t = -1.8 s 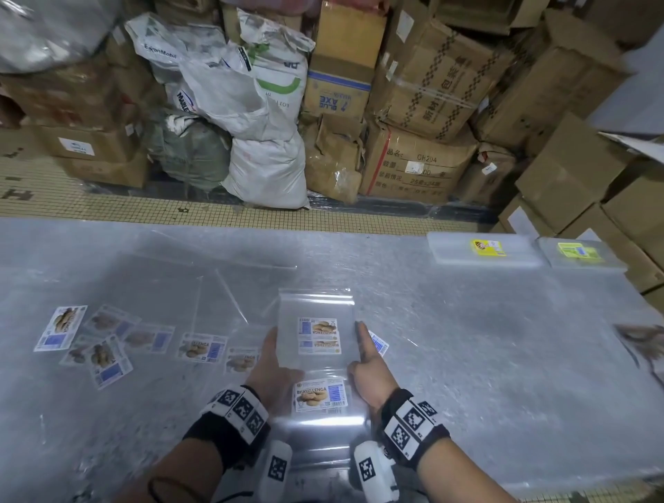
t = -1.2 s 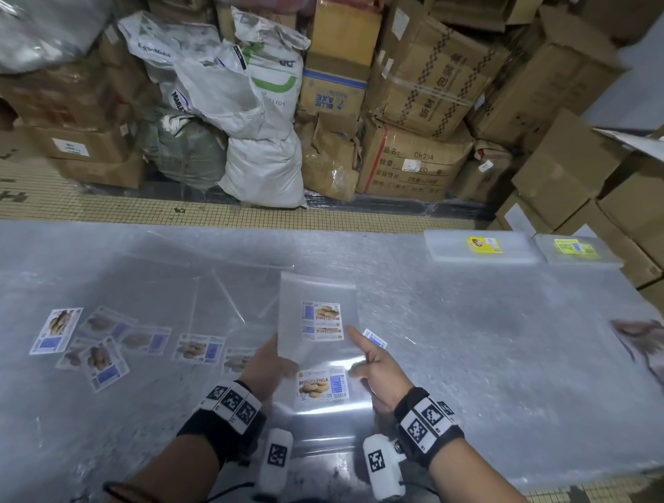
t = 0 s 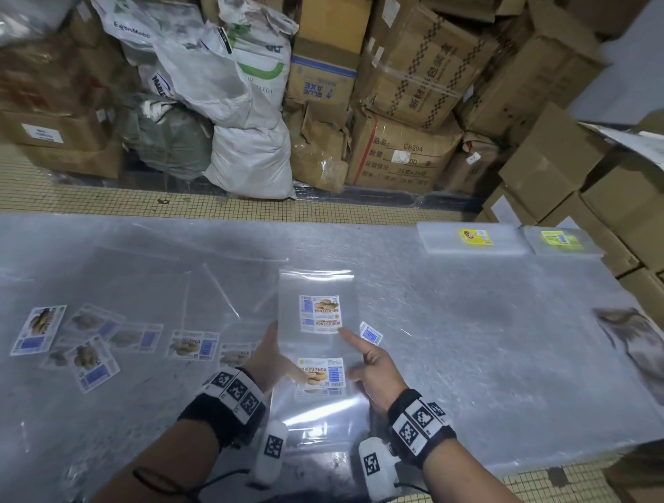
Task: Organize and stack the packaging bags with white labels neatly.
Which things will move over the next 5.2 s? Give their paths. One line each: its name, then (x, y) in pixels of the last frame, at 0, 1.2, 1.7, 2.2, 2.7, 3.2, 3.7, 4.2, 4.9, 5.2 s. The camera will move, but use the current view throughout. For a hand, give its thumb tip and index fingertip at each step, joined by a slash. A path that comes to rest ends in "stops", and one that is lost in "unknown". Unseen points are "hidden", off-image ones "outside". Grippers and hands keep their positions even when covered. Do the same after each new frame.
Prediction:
stack of clear bags with white labels: (321, 353) (317, 349) (334, 323) (410, 265) (453, 239) (463, 204) (454, 209) (448, 207) (458, 286) (471, 343)
left hand: (308, 384)/(302, 325) (303, 390)/(292, 322) (312, 345)/(315, 300) (396, 261)/(394, 246) (426, 244)/(420, 231) (438, 219)/(436, 204) (427, 223)/(420, 208) (423, 222)/(413, 207) (449, 291)/(431, 280) (462, 348)/(441, 324)
right hand: (346, 383)/(337, 335) (335, 372)/(344, 331) (361, 354)/(371, 311) (430, 302)/(434, 266) (469, 258)/(472, 238) (482, 229)/(483, 215) (463, 230)/(471, 217) (458, 230)/(465, 216) (486, 291)/(470, 280) (499, 351)/(476, 335)

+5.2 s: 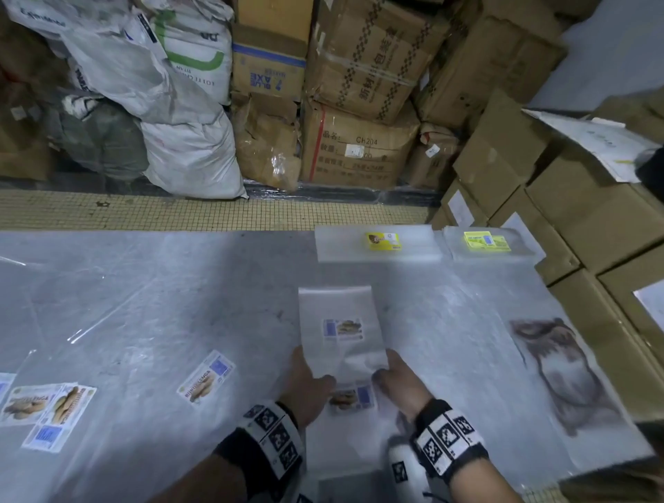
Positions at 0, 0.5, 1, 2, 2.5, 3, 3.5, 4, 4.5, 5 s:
single clear bag with white label: (205, 378) (205, 378) (205, 378) (167, 389) (149, 403) (134, 415) (136, 418) (150, 423) (146, 422) (128, 416)
left hand: (330, 379)/(314, 349) (329, 380)/(313, 354) (295, 375)/(293, 361) (117, 452)/(116, 367) (58, 470)/(58, 383) (90, 458)/(83, 377) (64, 430)/(34, 362) (89, 441)/(59, 371) (93, 442)/(59, 376) (84, 439)/(60, 374)
right hand: (378, 381)/(360, 359) (372, 368)/(365, 354) (381, 369)/(385, 381) (169, 399)/(203, 368) (120, 413)/(176, 379) (135, 395)/(182, 362) (135, 404)/(181, 356) (167, 410)/(191, 370) (169, 405)/(182, 380) (153, 424)/(152, 381)

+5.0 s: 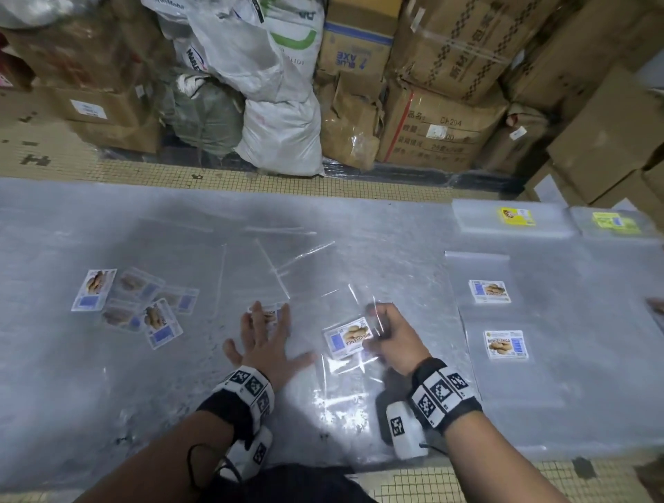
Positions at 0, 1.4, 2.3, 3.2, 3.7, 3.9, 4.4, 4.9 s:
bunch of clear bags with white labels: (143, 304) (202, 308) (244, 321) (267, 336) (277, 338) (279, 338) (267, 326) (265, 326)
single clear bag with white label: (350, 338) (300, 306) (250, 291) hidden hidden hidden hidden hidden
left hand: (318, 352)/(286, 304) (184, 312)/(163, 277) (189, 302)/(164, 264) (193, 311)/(190, 306) (217, 327)/(209, 283) (219, 324)/(207, 276) (209, 316)/(200, 288) (213, 325)/(198, 290)
right hand: (366, 347)/(363, 314) (314, 308)/(326, 303) (282, 304)/(280, 293) (276, 311)/(268, 283) (266, 324)/(276, 290) (276, 319)/(280, 291) (284, 319)/(284, 304) (279, 317)/(270, 308)

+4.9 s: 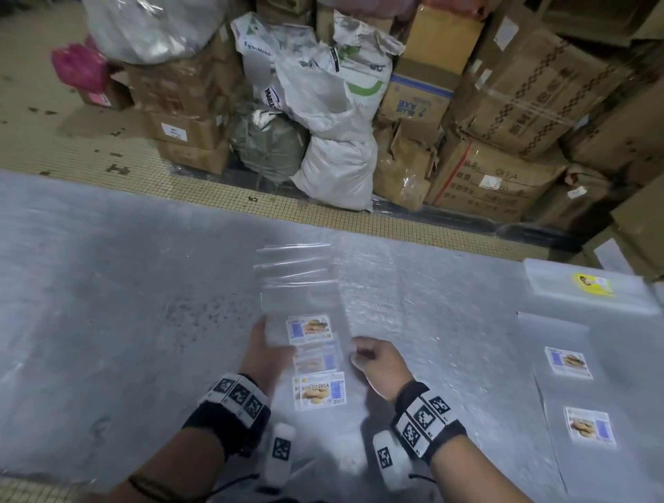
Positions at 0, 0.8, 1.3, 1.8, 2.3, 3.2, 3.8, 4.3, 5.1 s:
bunch of clear bags with white labels: (313, 358) (336, 368) (347, 372) (347, 371) (350, 379) (348, 360) (321, 326) (328, 312) (339, 327)
left hand: (292, 356)/(280, 319) (318, 369)/(308, 328) (320, 360)/(314, 342) (317, 344)/(315, 326) (334, 335)/(312, 300) (327, 342)/(329, 325) (303, 323)/(278, 333) (310, 323)/(319, 328) (303, 336)/(308, 334)
right hand: (354, 357)/(344, 347) (367, 365)/(359, 341) (374, 357)/(382, 345) (374, 340)/(376, 334) (376, 349)/(379, 307) (380, 359)/(367, 330) (381, 359)/(377, 351) (364, 344)/(355, 346) (387, 356)/(384, 334)

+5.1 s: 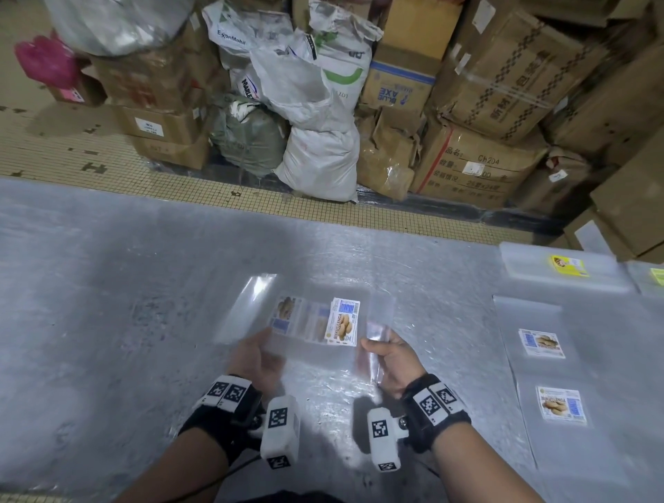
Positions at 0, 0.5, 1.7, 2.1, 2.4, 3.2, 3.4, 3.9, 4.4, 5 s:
bunch of clear bags with white labels: (311, 319) (325, 332) (317, 335) (318, 338) (317, 338) (316, 339) (314, 339) (318, 341) (315, 342) (313, 345)
left hand: (275, 330)/(280, 327) (223, 317)/(232, 315) (214, 319)/(219, 311) (215, 345)/(221, 323) (226, 342)/(229, 324) (232, 348)/(228, 315) (237, 341)/(231, 317) (226, 322)/(229, 330) (215, 320)/(227, 332) (230, 323)/(237, 316)
right hand: (360, 346)/(358, 324) (397, 350)/(394, 329) (416, 346)/(410, 328) (411, 348)/(407, 332) (406, 349)/(402, 334) (407, 342)/(406, 332) (406, 341)/(404, 330) (399, 348)/(403, 333) stops

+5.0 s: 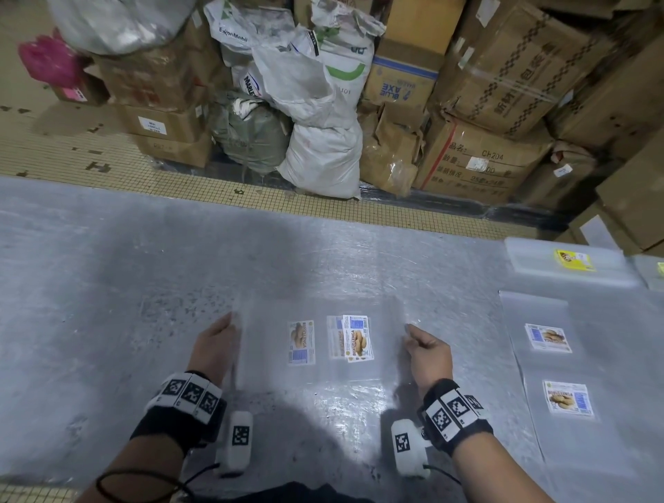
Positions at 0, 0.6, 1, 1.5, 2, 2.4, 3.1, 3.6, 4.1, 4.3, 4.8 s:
bunch of clear bags with white labels: (320, 340) (321, 337) (332, 316) (323, 307) (309, 326) (315, 353) (320, 347) (321, 348) (324, 342) (324, 342) (327, 306)
left hand: (237, 319)/(245, 312) (253, 347)/(250, 299) (218, 302)/(244, 313) (324, 336)/(324, 338) (299, 331)/(291, 332) (305, 357)/(304, 337) (294, 332)/(292, 322) (305, 335)/(295, 314) (303, 334)/(310, 308) (313, 345)/(312, 306) (312, 286)/(321, 287)
right hand: (409, 341)/(408, 329) (402, 347)/(398, 331) (402, 353)/(404, 333) (382, 358)/(391, 336) (367, 357)/(381, 352) (350, 341)/(345, 339) (350, 331)/(346, 321) (351, 337)/(345, 326) (340, 334)/(344, 319) (339, 332)/(341, 319) (345, 309)/(347, 287)

